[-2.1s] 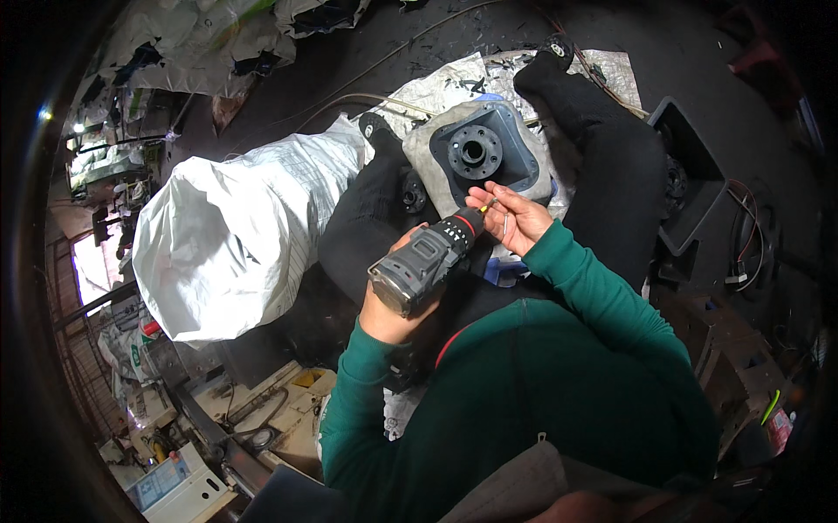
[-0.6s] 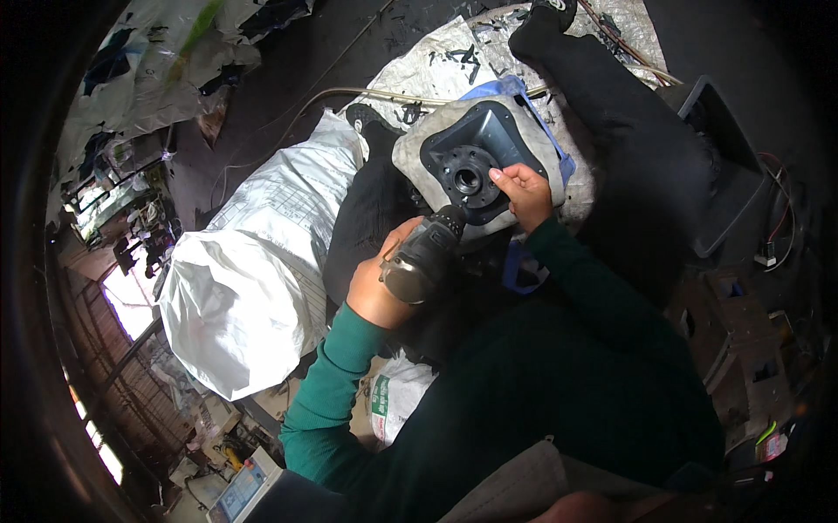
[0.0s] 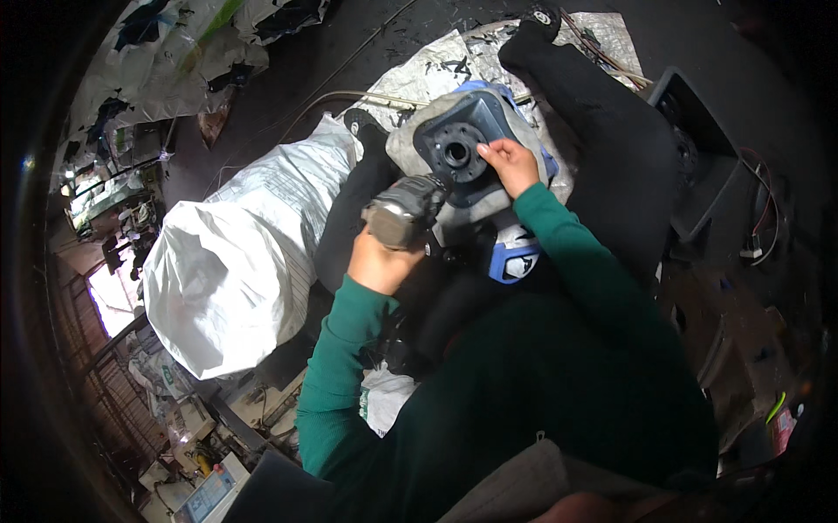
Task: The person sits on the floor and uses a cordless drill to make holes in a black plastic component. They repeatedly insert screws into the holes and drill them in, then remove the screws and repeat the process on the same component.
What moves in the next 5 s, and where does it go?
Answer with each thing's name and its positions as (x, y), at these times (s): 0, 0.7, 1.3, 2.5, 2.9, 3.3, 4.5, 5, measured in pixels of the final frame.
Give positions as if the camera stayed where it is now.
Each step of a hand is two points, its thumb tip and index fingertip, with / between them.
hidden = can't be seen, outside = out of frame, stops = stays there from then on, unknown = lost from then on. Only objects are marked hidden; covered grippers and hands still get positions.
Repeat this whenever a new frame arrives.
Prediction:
grey cordless drill: (403, 212) (443, 265) (414, 260) (420, 223) (380, 208) (406, 288) (436, 275) (425, 264)
silver screw: hidden hidden hidden hidden hidden hidden (673, 238) (489, 181)
left hand: (418, 248)/(412, 213) (458, 316)/(459, 276) (432, 305)/(429, 260) (431, 219)/(451, 169) (415, 240)/(426, 207) (428, 326)/(428, 288) (446, 322)/(452, 291) (431, 299)/(429, 270)
right hand: (478, 149)/(484, 151) (531, 198)/(490, 163) (497, 166)/(464, 153) (468, 182)/(480, 162) (469, 172)/(482, 147) (646, 232)/(645, 228) (674, 240)/(676, 235) (501, 176)/(485, 175)

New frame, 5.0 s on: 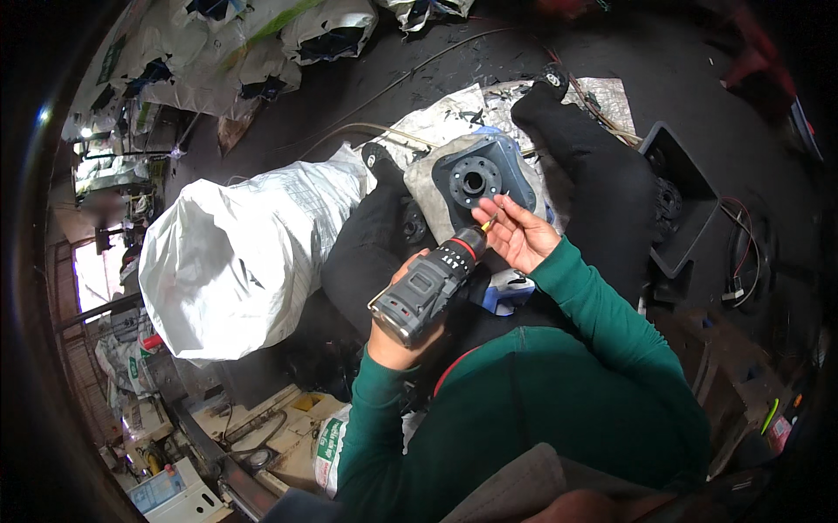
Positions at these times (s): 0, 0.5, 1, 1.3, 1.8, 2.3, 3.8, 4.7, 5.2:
grey cordless drill: (426, 288) (426, 267) (423, 232) (423, 192) (439, 180) (440, 176) (444, 350) stops
round black plastic flange: hidden hidden hidden hidden hidden hidden hidden (671, 175) (470, 186)
silver screw: (499, 207) (494, 196) (487, 174) (485, 158) hidden hidden hidden hidden hidden
left hand: (437, 304)/(441, 272) (437, 275)/(442, 246) (431, 249)/(436, 210) (423, 214)/(435, 172) (433, 194)/(452, 158) (440, 206)/(443, 168) (254, 243)/(251, 235) (470, 152)/(453, 145) (407, 323)/(403, 311)
right hand: (509, 202)/(496, 201) (502, 192)/(489, 192) (509, 189)/(502, 188) (486, 186)/(492, 178) (480, 194)/(483, 191) (483, 185)/(487, 182) (683, 184)/(683, 177) (673, 210)/(676, 185) (486, 215)/(465, 206)

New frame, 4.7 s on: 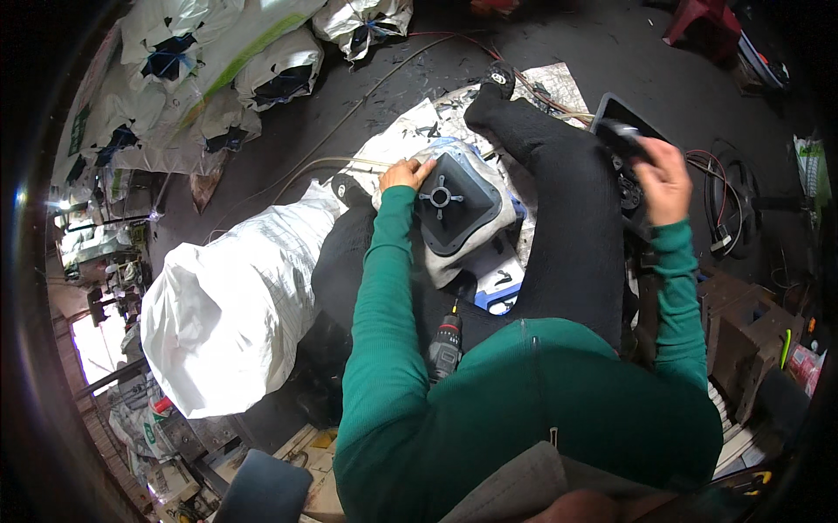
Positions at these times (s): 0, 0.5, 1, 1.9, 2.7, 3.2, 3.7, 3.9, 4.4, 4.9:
grey cordless drill: (445, 350) (445, 350) (445, 350) (445, 350) (445, 350) (440, 362) (421, 359) (402, 361) (411, 318) (396, 314)
round black plastic flange: (625, 141) (435, 198) stops
handful of silver screws: hidden hidden hidden hidden hidden (610, 248) (619, 250) (605, 251) (529, 256) (491, 231)
left hand: (430, 166)/(413, 163) (399, 340)/(393, 329) (398, 340)/(397, 334) (404, 342)/(404, 336) (416, 338)/(415, 334) (419, 388)/(421, 357) (429, 378)/(410, 339) (423, 380)/(398, 330) (439, 344)/(412, 296) (417, 337)/(393, 292)
right hand: (635, 175)/(632, 150) (455, 222)/(433, 218) (619, 250)/(619, 247) (583, 237)/(586, 238) (597, 235)/(602, 241) (613, 233)/(604, 233) (621, 239)/(610, 234) (643, 233)/(631, 231) (532, 226)/(533, 232) (499, 225)/(447, 215)

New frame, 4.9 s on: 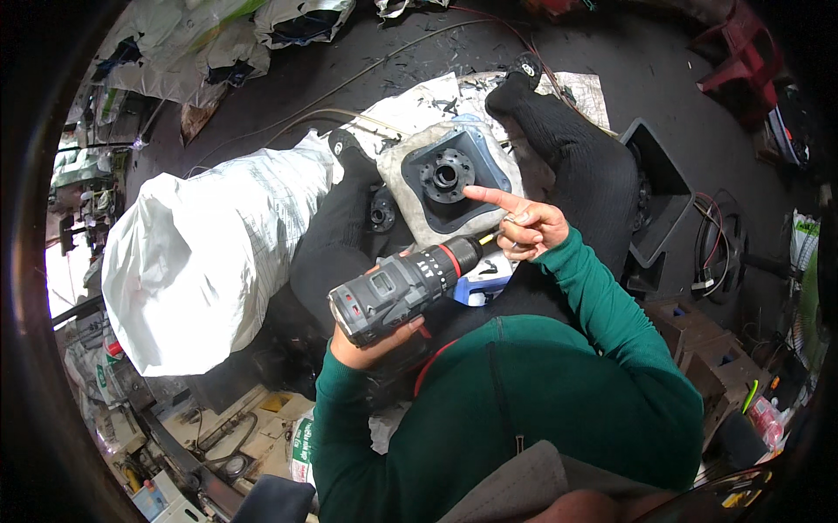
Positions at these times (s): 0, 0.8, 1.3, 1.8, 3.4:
grey cordless drill: (395, 290) (388, 284) (397, 289) (383, 276) (377, 178)
left hand: (415, 320)/(397, 266) (404, 325)/(391, 273) (407, 313)/(408, 268) (391, 294)/(392, 254) (373, 220)/(364, 191)
right hand: (525, 219)/(468, 195) (511, 222)/(469, 222) (508, 229)/(461, 232) (494, 192)/(466, 199) (453, 174)/(462, 185)

